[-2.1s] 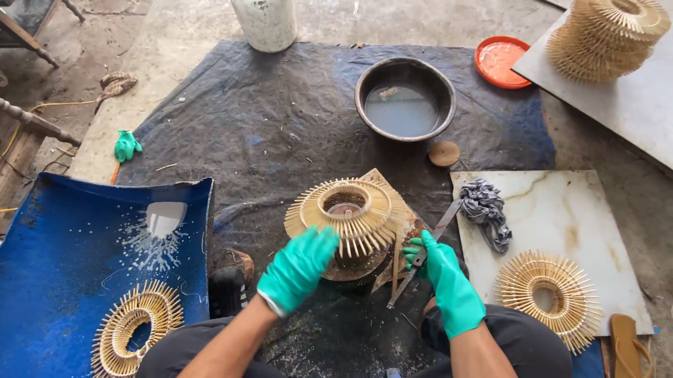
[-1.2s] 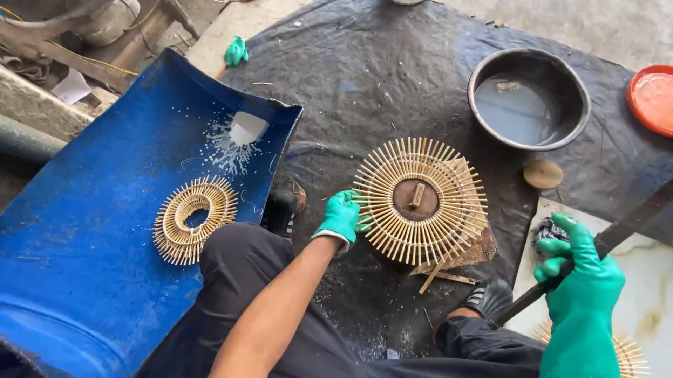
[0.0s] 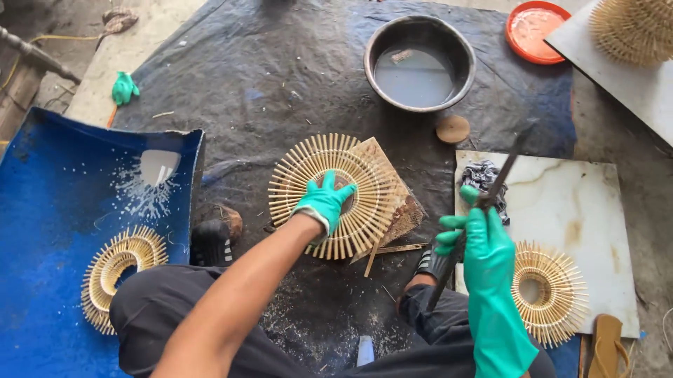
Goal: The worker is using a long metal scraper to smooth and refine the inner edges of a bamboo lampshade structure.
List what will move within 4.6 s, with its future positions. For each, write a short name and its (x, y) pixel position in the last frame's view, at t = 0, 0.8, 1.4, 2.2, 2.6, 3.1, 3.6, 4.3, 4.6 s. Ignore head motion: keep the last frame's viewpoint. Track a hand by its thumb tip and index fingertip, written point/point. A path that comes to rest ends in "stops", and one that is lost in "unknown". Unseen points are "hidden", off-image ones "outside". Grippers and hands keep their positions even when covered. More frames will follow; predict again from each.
long dark metal scraper: (478, 215) (398, 297) (392, 296) (392, 295) (395, 294) (395, 292) (395, 298) (401, 286) (401, 288)
left hand: (345, 218)/(355, 186) (338, 226)/(353, 179) (344, 215)/(347, 175) (341, 217)/(351, 188) (336, 217)/(352, 186) (338, 214)/(346, 183) (343, 221)/(348, 186) (333, 226)/(345, 185) (341, 218)/(348, 187)
right hand: (474, 214)/(467, 194) (402, 274)/(410, 261) (393, 271)/(397, 260) (391, 269)/(393, 259) (393, 268)/(397, 256) (392, 268)/(397, 254) (395, 266)/(400, 252) stops

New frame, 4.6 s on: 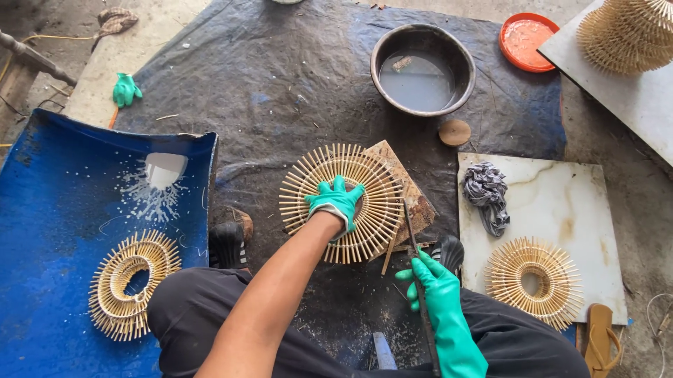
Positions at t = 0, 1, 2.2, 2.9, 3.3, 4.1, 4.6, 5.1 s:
round spoked bamboo lampshade frame: (342, 203) (340, 200) (342, 197) (345, 195) (345, 195) (348, 196) stops
left hand: (357, 218)/(363, 187) (355, 216)/(359, 182) (357, 217)/(357, 177) (348, 219)/(357, 177) (358, 209)/(363, 183) (355, 213)/(363, 182) (361, 216)/(359, 178) (353, 203)/(352, 173)

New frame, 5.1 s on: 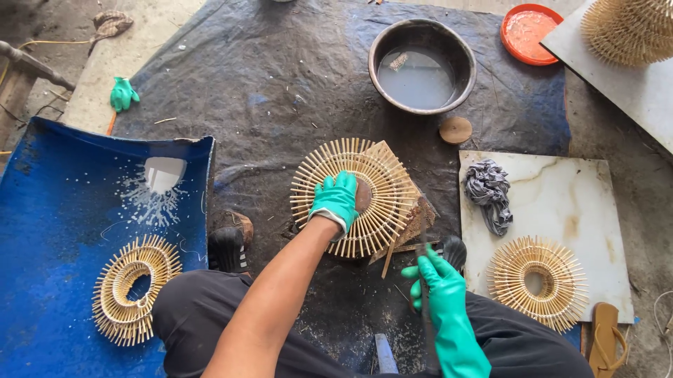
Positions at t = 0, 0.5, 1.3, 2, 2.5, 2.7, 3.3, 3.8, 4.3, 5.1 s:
round spoked bamboo lampshade frame: (352, 196) (350, 197) (352, 199) (351, 194) (350, 196) (349, 195) (348, 193) (353, 194) (364, 192) (524, 252)
long dark metal scraper: (427, 294) (426, 282) (427, 286) (409, 290) (418, 287) (414, 287) (415, 287) (422, 292) (382, 272) (525, 161)
round wooden turntable with hub: (354, 195) (351, 195) (352, 199) (349, 195) (347, 197) (346, 196) (357, 194) (369, 215) stops
left hand: (353, 205)/(352, 175) (356, 202)/(352, 177) (348, 213)/(363, 184) (355, 199)/(350, 176) (353, 197)/(350, 177) (351, 201)/(350, 177) (355, 211)/(351, 177) (341, 205)/(328, 170) (319, 206)/(319, 200) (484, 242)/(487, 238)
right hand: (423, 262)/(423, 247) (426, 260)/(424, 248) (423, 261)/(421, 249) (409, 272)/(410, 260) (420, 267)/(423, 253) (417, 266)/(418, 255) (413, 261)/(414, 247) (422, 257)/(423, 243) (380, 250)/(378, 237) (525, 187)/(517, 164)

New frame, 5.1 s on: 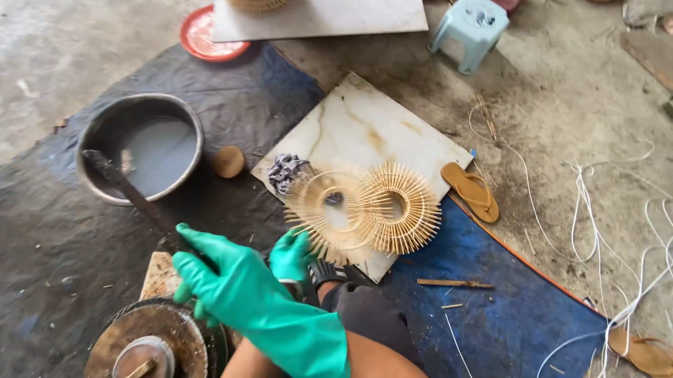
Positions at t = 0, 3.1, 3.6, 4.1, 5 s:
round spoked bamboo lampshade frame: (336, 211) hidden hidden hidden (400, 194)
round spoked bamboo lampshade frame: hidden outside outside outside (203, 377)
long dark metal scraper: (168, 233) hidden hidden hidden (268, 290)
left hand: (305, 236)/(308, 228) outside outside outside outside

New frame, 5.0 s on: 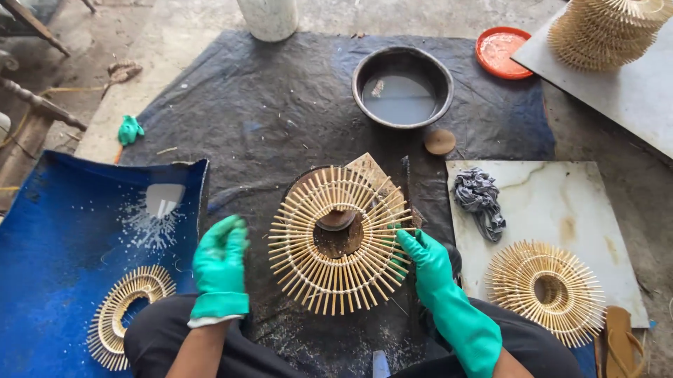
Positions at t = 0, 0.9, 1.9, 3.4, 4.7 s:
round spoked bamboo lampshade frame: (339, 239) (309, 222) (331, 228) (354, 204) (345, 199)
long dark metal scraper: (413, 236) (407, 262) hidden (402, 336) (393, 329)
left hand: (245, 234)/(241, 223) (342, 235)/(329, 213) (361, 239)/(353, 218) (312, 228)/(308, 211) (310, 247)/(302, 219)
right hand: (403, 235)/(394, 232) (409, 252)/(402, 243) (378, 240)/(384, 227) (396, 306)/(382, 284) (389, 309)/(372, 288)

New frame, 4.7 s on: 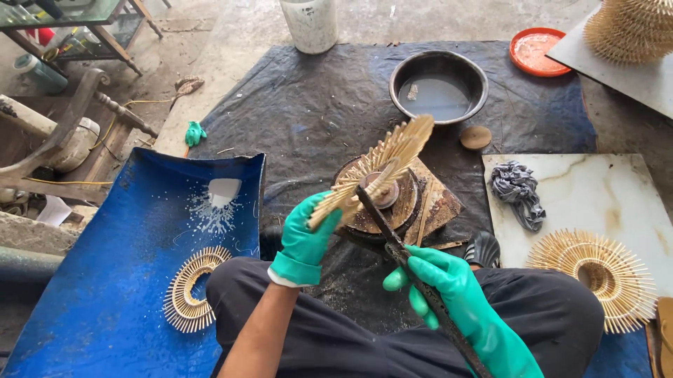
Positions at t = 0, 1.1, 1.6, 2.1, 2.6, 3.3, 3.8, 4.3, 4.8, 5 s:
round spoked bamboo lampshade frame: (371, 173) (379, 171) (361, 167) (362, 168) (363, 170) (355, 164) (353, 171) (342, 172) (344, 174) (347, 175)
long dark metal scraper: (419, 278) (416, 278) (418, 278) (415, 274) (421, 282) (422, 299) (418, 301) (413, 277) (419, 301) (406, 294)
left hand: (343, 216)/(335, 193) (336, 208)/(329, 183) (321, 206)/(315, 191) (322, 208)/(316, 192) (320, 205)/(315, 189) (314, 207)/(308, 190) (313, 207)/(309, 190) (313, 214)/(306, 197) (308, 212)/(302, 197) (309, 210)/(304, 193)
right hand: (414, 257)/(398, 248) (410, 258)/(393, 245) (406, 255)/(390, 243) (405, 254)/(389, 242) (402, 256)/(388, 243) (403, 253)/(388, 239) (398, 261)/(383, 244) (403, 251)/(387, 242) (397, 262)/(382, 246) (395, 262)/(382, 246)

